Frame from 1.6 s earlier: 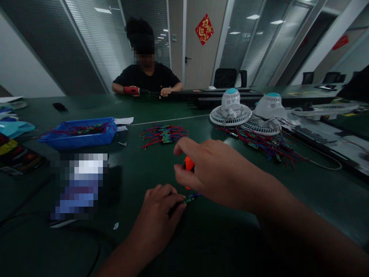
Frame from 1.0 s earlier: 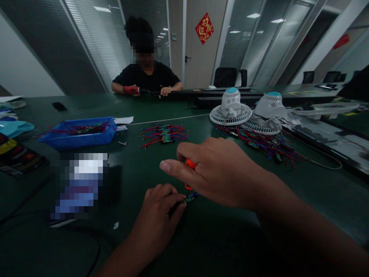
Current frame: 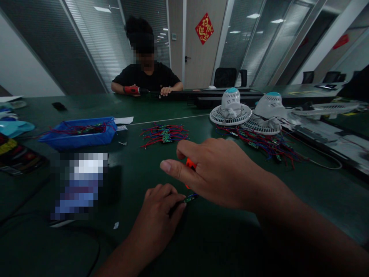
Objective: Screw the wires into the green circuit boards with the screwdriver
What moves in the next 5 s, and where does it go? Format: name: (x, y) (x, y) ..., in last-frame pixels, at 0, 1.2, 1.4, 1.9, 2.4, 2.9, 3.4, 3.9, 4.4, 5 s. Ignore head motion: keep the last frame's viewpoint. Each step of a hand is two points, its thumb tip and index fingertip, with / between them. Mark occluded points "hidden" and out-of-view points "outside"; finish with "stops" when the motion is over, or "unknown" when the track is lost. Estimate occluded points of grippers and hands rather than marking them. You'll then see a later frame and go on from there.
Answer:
right hand: (168, 163)/(183, 164) (174, 159)/(184, 162) (180, 161)/(182, 156) (179, 164)/(184, 162) (182, 164)/(184, 161) (183, 170)/(185, 161) (176, 162)/(186, 165) (183, 168)/(182, 157) (168, 164)/(186, 168) (182, 167)/(181, 158)

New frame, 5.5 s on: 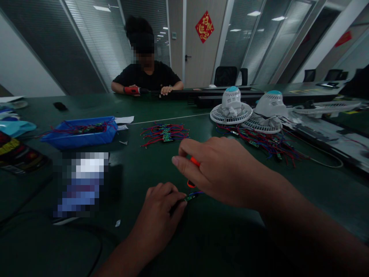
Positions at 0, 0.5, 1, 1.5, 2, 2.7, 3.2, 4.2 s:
right hand: (178, 159)/(185, 161) (182, 165)/(182, 156) (175, 159)/(183, 160) (182, 164)/(182, 154) (170, 163)/(188, 165) (183, 166)/(184, 156) (170, 161)/(184, 157) (182, 164)/(185, 157)

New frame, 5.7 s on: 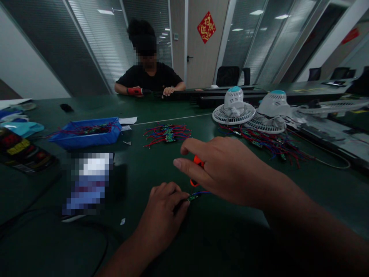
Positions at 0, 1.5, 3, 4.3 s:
right hand: (180, 162)/(187, 158) (189, 164)/(187, 154) (179, 165)/(192, 164) (186, 160)/(194, 163)

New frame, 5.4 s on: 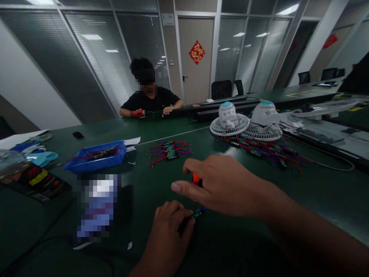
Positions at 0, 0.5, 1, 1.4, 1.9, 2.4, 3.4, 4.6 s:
orange and black screwdriver: (197, 181) (196, 184) (195, 182) (195, 184) (214, 155) (208, 202) (207, 215) (207, 214)
left hand: (189, 220)/(195, 217) (193, 218)/(196, 213) (190, 217)/(197, 214) (190, 218)/(194, 215) (191, 219)/(196, 216) (186, 226)/(191, 218) (188, 227)/(193, 224) (187, 224)/(194, 224)
right hand: (179, 184)/(191, 180) (190, 185)/(190, 178) (192, 185)/(193, 184) (189, 192)/(193, 183) (207, 165)/(213, 167) (203, 213)/(194, 208) (204, 222)/(201, 223) (203, 222)/(199, 221)

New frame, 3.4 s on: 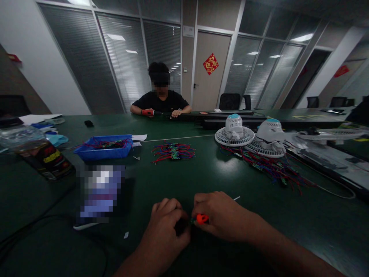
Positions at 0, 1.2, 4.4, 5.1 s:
orange and black screwdriver: (204, 218) (204, 217) hidden (212, 174)
left hand: (184, 228)/(189, 226) (184, 224)/(191, 225) (186, 219)/(193, 218) (186, 219)/(191, 218)
right hand: (200, 224)/(198, 225) (200, 224)/(195, 222) (236, 175)/(233, 168) (193, 175)/(189, 174)

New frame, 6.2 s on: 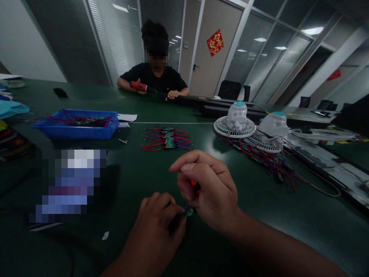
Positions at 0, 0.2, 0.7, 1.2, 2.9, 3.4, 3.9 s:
orange and black screwdriver: (195, 185) (197, 186) (205, 185) (203, 197) (194, 181) (202, 184) (195, 186)
left hand: (179, 217)/(186, 217) (179, 217)/(184, 218) (178, 219)/(182, 223) (178, 215)/(183, 223) (181, 218)/(184, 217) (180, 217)/(184, 220) (165, 236)/(173, 230)
right hand: (183, 167)/(175, 171) (188, 157)/(180, 162) (201, 157)/(197, 180) (187, 219)/(197, 223) (185, 177)/(188, 180) (186, 187)/(187, 186) (172, 186)/(190, 193)

